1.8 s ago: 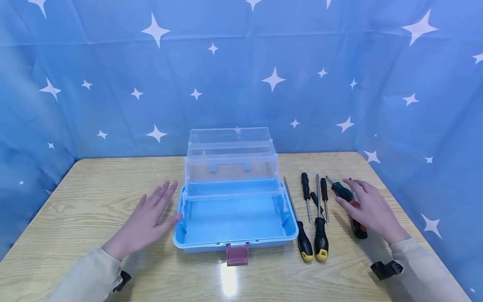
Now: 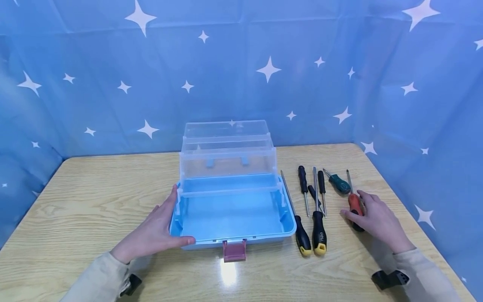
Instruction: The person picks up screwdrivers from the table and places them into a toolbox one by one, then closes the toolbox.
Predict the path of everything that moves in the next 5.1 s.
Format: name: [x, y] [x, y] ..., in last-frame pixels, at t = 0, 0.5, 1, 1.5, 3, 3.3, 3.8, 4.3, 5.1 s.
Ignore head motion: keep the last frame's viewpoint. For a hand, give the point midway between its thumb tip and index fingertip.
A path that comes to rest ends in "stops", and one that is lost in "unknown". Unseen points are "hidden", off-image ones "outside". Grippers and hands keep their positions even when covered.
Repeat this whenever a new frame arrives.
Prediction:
red and black screwdriver: [354, 200] [354, 200] [361, 195] [367, 184] [338, 167] [332, 165] [326, 170] [309, 177] [275, 199]
right hand: [357, 201] [359, 205] [370, 200] [378, 189] [353, 172] [348, 171] [344, 175] [328, 182] [292, 203]

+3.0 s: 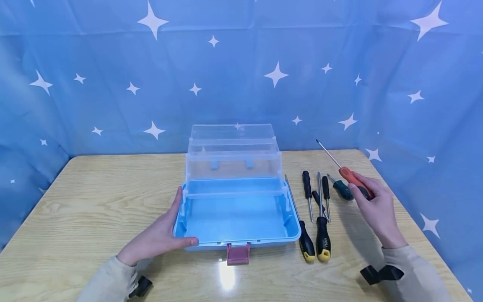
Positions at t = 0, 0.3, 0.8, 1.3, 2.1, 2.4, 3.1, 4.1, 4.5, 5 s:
red and black screwdriver: [345, 173] [339, 171] [332, 175] [316, 182] [280, 204] [272, 208] [257, 216] [247, 226] [246, 235] [246, 235]
right hand: [359, 178] [354, 177] [349, 180] [333, 188] [297, 207] [289, 212] [274, 218] [262, 226] [264, 225] [287, 213]

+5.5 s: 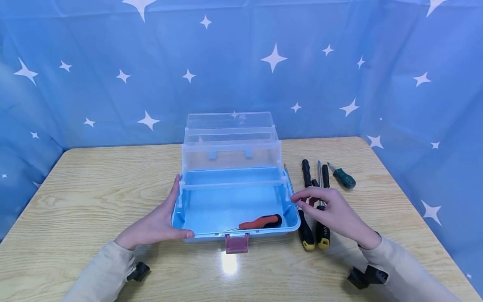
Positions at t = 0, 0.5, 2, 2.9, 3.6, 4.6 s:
long black and yellow screwdriver: [321, 210] [321, 210] [321, 210] [323, 215] [328, 211] [341, 198]
right hand: [303, 202] [319, 205] [330, 216] [329, 219] [335, 213] [350, 201]

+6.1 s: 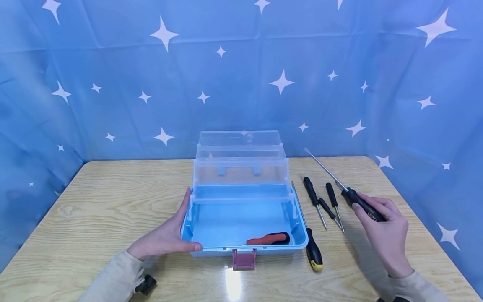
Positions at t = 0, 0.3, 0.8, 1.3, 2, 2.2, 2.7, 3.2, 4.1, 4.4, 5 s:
long black and yellow screwdriver: [348, 193] [348, 192] [344, 190] [330, 189] [313, 192] [307, 194] [296, 200] [285, 206] [270, 216] [265, 221] [261, 226]
right hand: [365, 200] [365, 198] [358, 195] [345, 194] [328, 197] [322, 199] [311, 204] [300, 210] [285, 219] [280, 222] [273, 226]

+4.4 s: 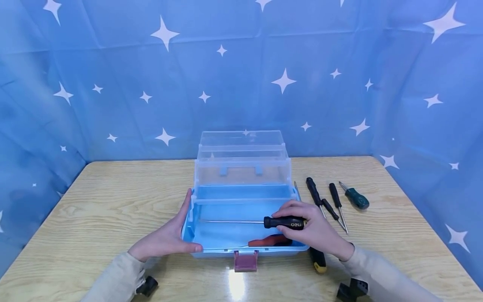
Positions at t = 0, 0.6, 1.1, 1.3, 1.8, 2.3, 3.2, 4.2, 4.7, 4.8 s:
long black and yellow screwdriver: [267, 222] [262, 227] [258, 229] stops
long black and yellow screwdriver: [317, 256] [317, 256] [317, 256] [317, 256] [317, 256] [317, 256] [317, 256] [312, 229] [319, 220] [321, 217]
right hand: [282, 223] [275, 228] [281, 222] [294, 217] [310, 213] [319, 220] [321, 232] [319, 237] [329, 227] [333, 225]

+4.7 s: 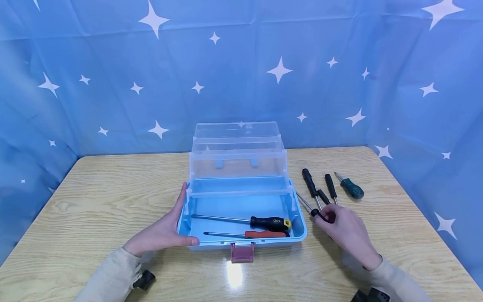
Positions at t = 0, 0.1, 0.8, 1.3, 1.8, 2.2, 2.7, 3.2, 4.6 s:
long black and yellow screwdriver: [315, 213] [317, 210] [325, 195] [328, 188] [335, 182] [343, 177] [349, 170] [347, 166] [313, 187]
right hand: [325, 219] [328, 216] [337, 197] [339, 191] [346, 186] [355, 180] [366, 173] [364, 171] [330, 186]

